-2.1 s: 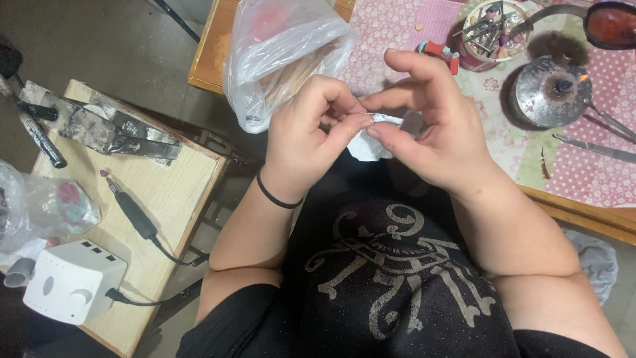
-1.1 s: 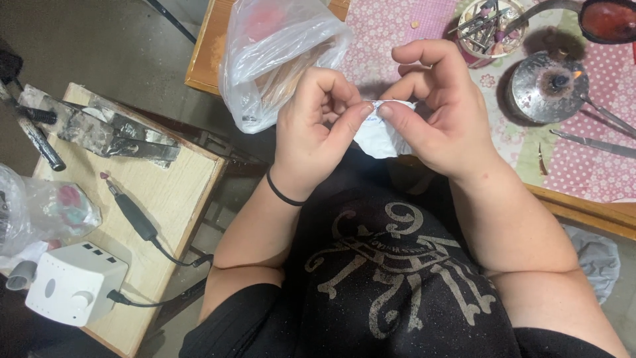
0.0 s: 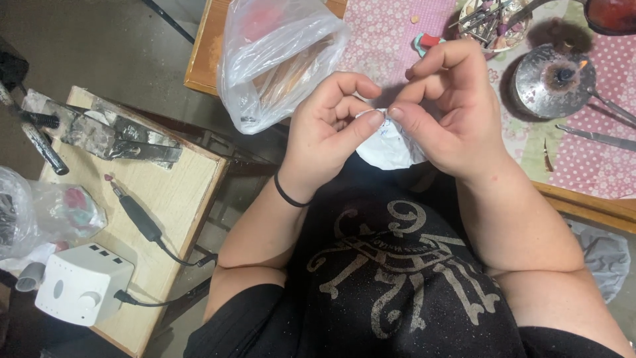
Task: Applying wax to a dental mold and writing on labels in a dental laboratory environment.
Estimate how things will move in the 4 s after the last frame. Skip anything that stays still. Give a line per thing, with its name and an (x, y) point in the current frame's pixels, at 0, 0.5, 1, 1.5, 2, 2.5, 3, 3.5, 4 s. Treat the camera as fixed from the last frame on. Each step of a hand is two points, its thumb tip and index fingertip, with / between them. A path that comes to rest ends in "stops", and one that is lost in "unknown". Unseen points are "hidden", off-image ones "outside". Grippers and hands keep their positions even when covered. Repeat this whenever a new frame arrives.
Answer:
crumpled handwritten note: (390, 141) (389, 141) (397, 142) (383, 124) (386, 111) (378, 52) (371, 41) stops
left hand: (378, 115)/(373, 97) (384, 121)/(370, 99) (382, 122)/(370, 98) (356, 112)/(342, 94) (351, 129)/(323, 129) (340, 77)/(343, 53) (348, 75)/(346, 66) outside outside
right hand: (392, 109)/(423, 76) (398, 106)/(424, 76) (405, 119)/(435, 76) (420, 120)/(443, 108) (433, 120)/(434, 80) (530, 144)/(540, 126) outside outside outside

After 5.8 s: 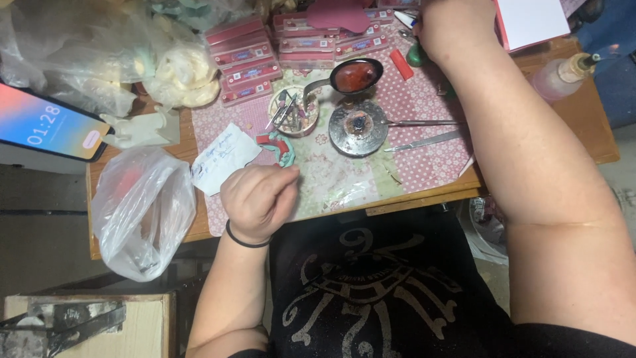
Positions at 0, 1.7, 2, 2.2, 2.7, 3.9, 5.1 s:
blue pen with white cap: (409, 21) hidden (427, 81) (418, 213) (380, 201) (413, 185) (234, 212)
blank white paper slip: hidden hidden (431, 48) (390, 196) (353, 194) (363, 191) (347, 211)
cup of dental burs: (293, 111) (293, 111) (293, 111) (293, 111) (307, 108) (289, 104) (289, 104)
left hand: (292, 174)/(295, 171) (291, 182)/(300, 174) (273, 179)/(279, 174) (255, 140)/(263, 133) (305, 145)/(314, 53) (345, 205)/(357, 201) (329, 212)/(335, 205)

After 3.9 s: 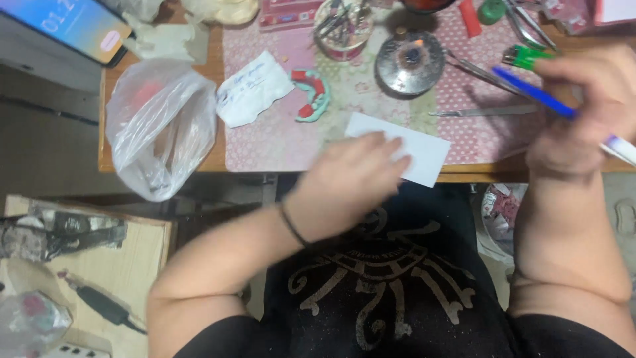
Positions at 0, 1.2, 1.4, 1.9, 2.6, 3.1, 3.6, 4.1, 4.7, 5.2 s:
blue pen with white cap: (561, 108) (417, 132) (413, 130) (409, 134) (413, 128) (413, 184) (438, 203) (425, 172) (407, 121) (405, 131)
blank white paper slip: (405, 149) (381, 167) (379, 167) (371, 161) (371, 159) (359, 135) (387, 137) (375, 143) (380, 174) (371, 174)
left hand: (382, 161)/(397, 158) (364, 165)/(370, 160) (358, 168)/(370, 156) (357, 159)/(366, 155) (357, 159)/(368, 153) (354, 170)/(364, 167) (348, 183)/(361, 183) (362, 178)/(376, 175) (352, 174)/(371, 167) (346, 178)/(369, 168)
right hand: (585, 103)/(539, 68) (357, 129)/(363, 122) (359, 122)/(367, 114) (349, 129)/(360, 134) (349, 123)/(350, 115) (362, 154)/(363, 142) (419, 161)/(427, 161) (398, 164)/(410, 130) (343, 132)/(334, 120) (348, 134)/(349, 140)

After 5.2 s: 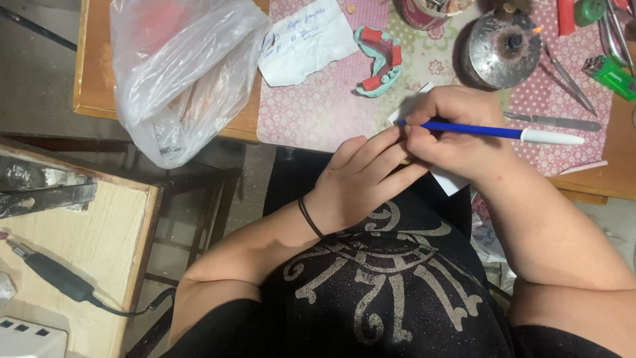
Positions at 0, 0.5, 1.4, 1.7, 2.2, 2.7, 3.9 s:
blue pen with white cap: (487, 131) (494, 125) (505, 123) (386, 17) (466, 16) (498, 117) (490, 133)
blank white paper slip: (442, 174) (440, 172) (427, 151) (427, 151) (427, 151) (434, 174) (433, 171)
left hand: (400, 172)/(428, 164) (398, 172)/(425, 165) (364, 153)/(370, 129) (367, 167)/(334, 90) (349, 165)/(337, 87) (393, 173)/(416, 170) (398, 166)/(419, 166)
right hand: (411, 121)/(412, 128) (410, 118)/(402, 118) (413, 113)/(405, 102) (343, 39)/(336, 38) (387, 6)/(373, 18) (405, 122)/(412, 128) (410, 117)/(401, 123)

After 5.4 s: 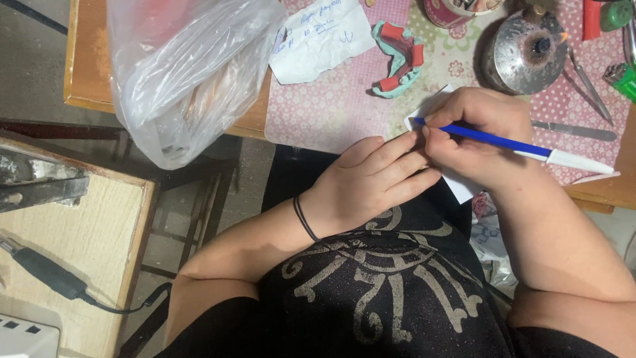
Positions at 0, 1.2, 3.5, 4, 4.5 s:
blue pen with white cap: (510, 145) (521, 203) hidden hidden outside
blank white paper slip: (453, 177) (515, 158) (562, 1) (558, 2) outside
left hand: (413, 174)/(435, 174) (479, 180)/(472, 159) (439, 24)/(427, 27) (434, 18)/(422, 26) outside
right hand: (430, 124)/(434, 132) (494, 181)/(507, 183) outside unknown

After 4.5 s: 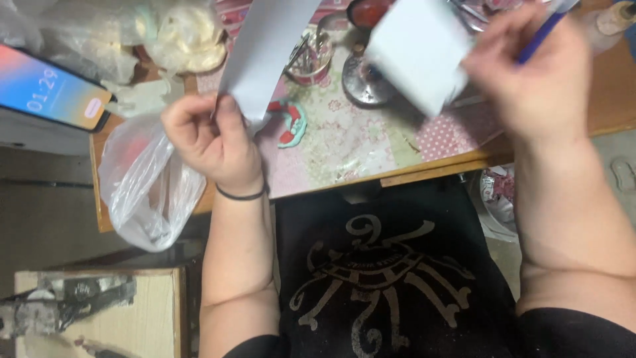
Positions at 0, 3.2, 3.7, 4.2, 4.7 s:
blue pen with white cap: (545, 30) hidden hidden hidden (405, 132)
small white paper card: (419, 50) (355, 140) (355, 140) (355, 140) (335, 134)
left hand: (222, 100)/(209, 103) (312, 131)/(309, 129) (311, 132)/(310, 130) (324, 166)/(325, 157) (352, 185)/(361, 170)

